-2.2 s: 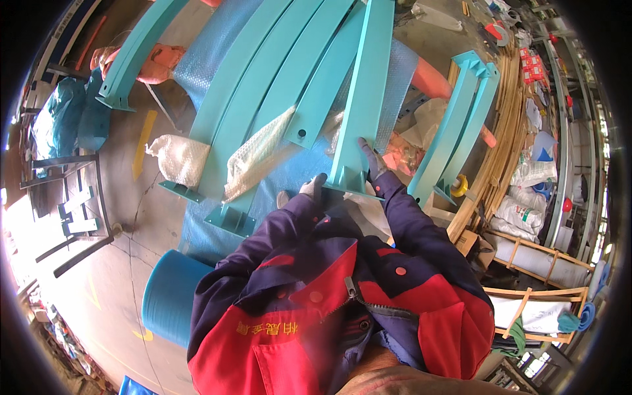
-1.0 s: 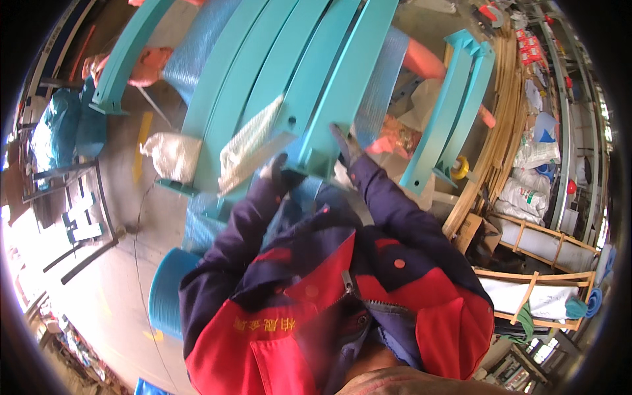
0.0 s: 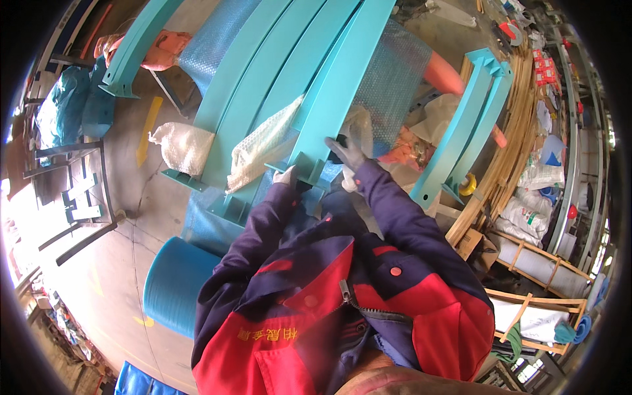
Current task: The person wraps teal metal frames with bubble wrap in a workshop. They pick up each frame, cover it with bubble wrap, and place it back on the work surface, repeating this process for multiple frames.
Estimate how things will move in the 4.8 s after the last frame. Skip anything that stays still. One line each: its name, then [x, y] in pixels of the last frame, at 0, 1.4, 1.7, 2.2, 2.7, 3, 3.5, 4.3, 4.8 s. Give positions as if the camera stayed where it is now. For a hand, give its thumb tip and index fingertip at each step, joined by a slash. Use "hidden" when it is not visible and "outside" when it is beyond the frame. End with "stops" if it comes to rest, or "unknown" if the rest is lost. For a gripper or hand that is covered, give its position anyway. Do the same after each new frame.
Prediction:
teal metal post with base plate: [337, 87] [368, 77] [364, 79] [361, 80] [360, 95] [350, 105] [364, 101] [422, 105] [391, 94]
long white bubble wrap strip: [264, 144] [264, 144] [264, 144] [264, 144] [264, 144] [269, 164] [283, 157] [344, 136] [284, 100]
left hand: [305, 177]/[302, 166] [290, 159]/[303, 158] [296, 170]/[310, 165] [293, 172]/[305, 168] [309, 183]/[312, 178] [316, 176]/[317, 182] [350, 189]/[339, 187] [379, 130]/[385, 131] [242, 57]/[266, 58]
right hand: [327, 142]/[329, 135] [335, 110]/[332, 102] [341, 106]/[333, 106] [323, 95]/[320, 94] [311, 115]/[307, 112] [308, 124]/[304, 118] [387, 146]/[369, 141] [424, 168]/[415, 172] [374, 153]/[361, 154]

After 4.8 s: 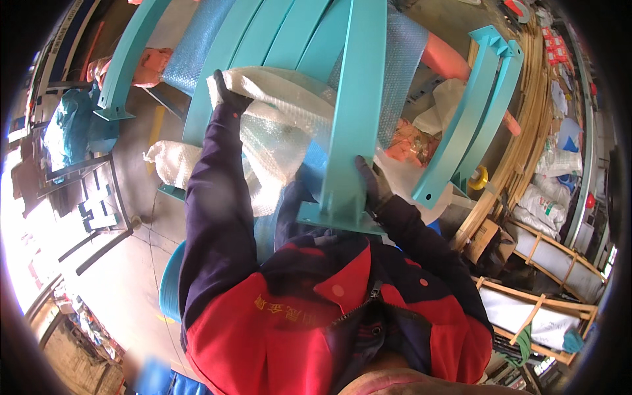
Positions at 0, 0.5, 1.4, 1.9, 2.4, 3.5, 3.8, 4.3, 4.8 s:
teal metal post with base plate: [360, 97] [291, 79] [317, 89] [321, 91] [377, 112] [390, 151] stops
long white bubble wrap strip: [272, 104] [269, 81] [258, 187] [252, 209] [264, 217] [403, 303] [369, 338] [315, 306] [385, 312]
left hand: [215, 70]/[243, 65] [223, 46]/[242, 38] [237, 195]/[249, 185] [225, 225]/[245, 221] [237, 234]/[248, 230] [421, 289]/[428, 268] [342, 342]/[359, 325] [230, 329]/[223, 321] [393, 327]/[396, 312]
right hand: [359, 158]/[349, 159] [317, 139]/[301, 142] [326, 138]/[313, 137] [323, 139]/[314, 137] [375, 181]/[380, 179] [393, 310]/[391, 300] [414, 299]/[413, 289] [413, 281]/[412, 271] [381, 337]/[374, 331]

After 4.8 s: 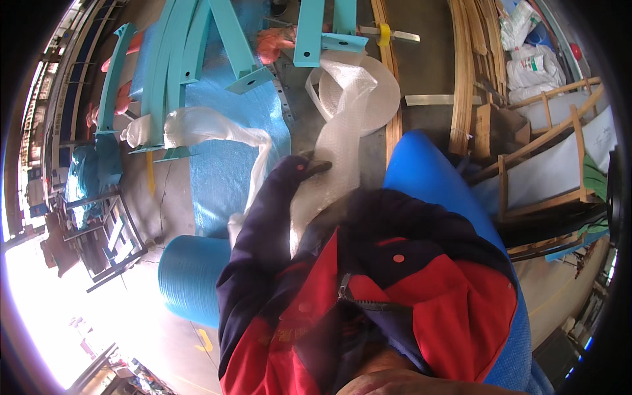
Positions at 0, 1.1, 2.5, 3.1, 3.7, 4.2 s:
long white bubble wrap strip: [321, 183] [317, 188] [310, 170] [303, 174] [219, 231] [328, 150]
left hand: [324, 186]/[327, 170] [327, 215]/[335, 204] [334, 151]/[329, 140] [362, 147]/[353, 151] [100, 249]/[105, 229] [318, 165]/[280, 123]
right hand: [315, 210]/[308, 207] [330, 133]/[349, 128] [388, 108]/[384, 115] [350, 102]/[345, 106] [430, 98]/[433, 88] [403, 59]/[406, 49]

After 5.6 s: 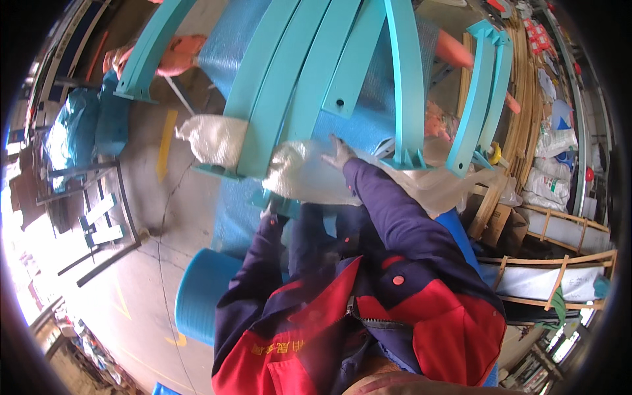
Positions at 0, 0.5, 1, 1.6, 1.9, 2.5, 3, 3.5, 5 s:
teal metal post with base plate: [409, 74] [409, 74] [409, 74] [409, 74] [409, 74] [408, 80] [392, 96] [361, 75] [356, 90]
long white bubble wrap strip: [370, 180] [356, 158] [330, 169] [328, 160] [333, 163] [358, 157] [340, 164] [352, 180] [415, 153]
teal metal post with base plate: [314, 79] [323, 59] [319, 73] [318, 79] [324, 66] stops
left hand: [281, 177]/[285, 178] [285, 169]/[288, 171] [270, 199]/[275, 200] [267, 218]/[270, 217] [264, 217]/[263, 204] [322, 161]/[317, 134] [324, 174]/[314, 154] [304, 127]/[309, 133] [310, 140]/[306, 138]
right hand: [323, 158]/[332, 134] [313, 166]/[312, 148] [326, 171]/[328, 162] [341, 134]/[345, 133] [349, 139]/[353, 143] [410, 147]/[414, 147] [389, 126]/[383, 130] [354, 109]/[349, 118] [355, 157]/[355, 153]

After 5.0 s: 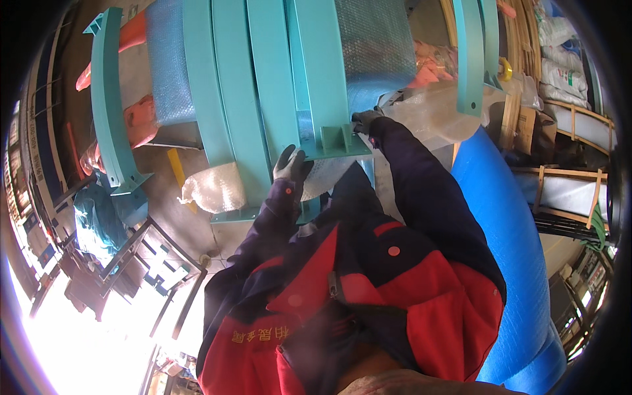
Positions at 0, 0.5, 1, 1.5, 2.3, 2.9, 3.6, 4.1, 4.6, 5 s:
teal metal post with base plate: [324, 61] [323, 66] [333, 62] [336, 64] [333, 63] [345, 50] [321, 39] [320, 36] [325, 44] [315, 28]
long white bubble wrap strip: [415, 117] [411, 116] [391, 138] [298, 111] [287, 111] [274, 117] [371, 86] [377, 115] [261, 144] [250, 163]
left hand: [300, 153]/[296, 146] [315, 164]/[294, 143] [319, 170]/[318, 156] [312, 179]/[316, 164] [321, 169]/[319, 152] [303, 163]/[295, 140] [331, 116]/[311, 79] [327, 112]/[310, 77] [304, 155]/[301, 136] [258, 131]/[272, 122]
right hand: [355, 130]/[354, 122] [337, 115]/[342, 110] [344, 114]/[338, 108] [335, 77]/[332, 71] [366, 88]/[350, 88] [343, 105]/[346, 101] [380, 98]/[396, 88] [373, 136]/[379, 131] [290, 98]/[284, 101] [360, 125]/[364, 105]

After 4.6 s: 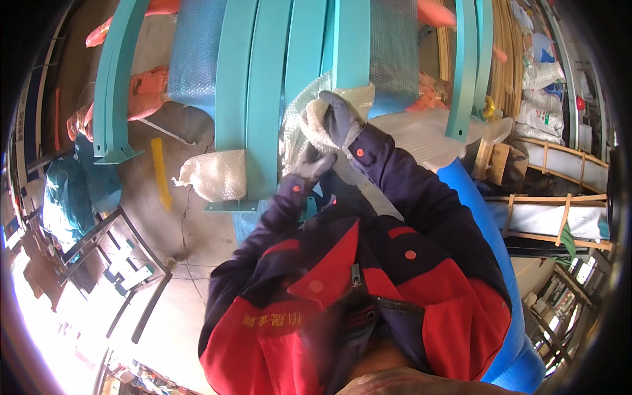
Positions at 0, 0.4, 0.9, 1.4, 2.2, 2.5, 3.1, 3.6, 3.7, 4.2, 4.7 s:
teal metal post with base plate: [351, 59] [350, 43] stops
long white bubble wrap strip: [331, 114] [346, 122] [302, 174] [230, 224] [195, 177] [263, 143] [174, 184] [272, 101] [274, 104] [274, 116] [279, 113]
left hand: [323, 150]/[321, 133] [295, 116]/[310, 110] [278, 129]/[317, 128] [195, 275]/[205, 254] [106, 117]/[96, 105] [190, 153]/[181, 134] [133, 217]/[121, 203] [245, 138]/[234, 94] [246, 134]/[242, 104] [218, 117]/[208, 114] [286, 133]/[296, 104]
right hand: [325, 95]/[318, 97] [379, 130]/[383, 114] [287, 217]/[281, 182] [337, 152]/[330, 143] [296, 211]/[298, 201] [330, 188]/[304, 183] [350, 164]/[348, 143] [335, 97]/[332, 87] [342, 86]/[341, 79] [301, 123]/[307, 105] [295, 115]/[306, 107]

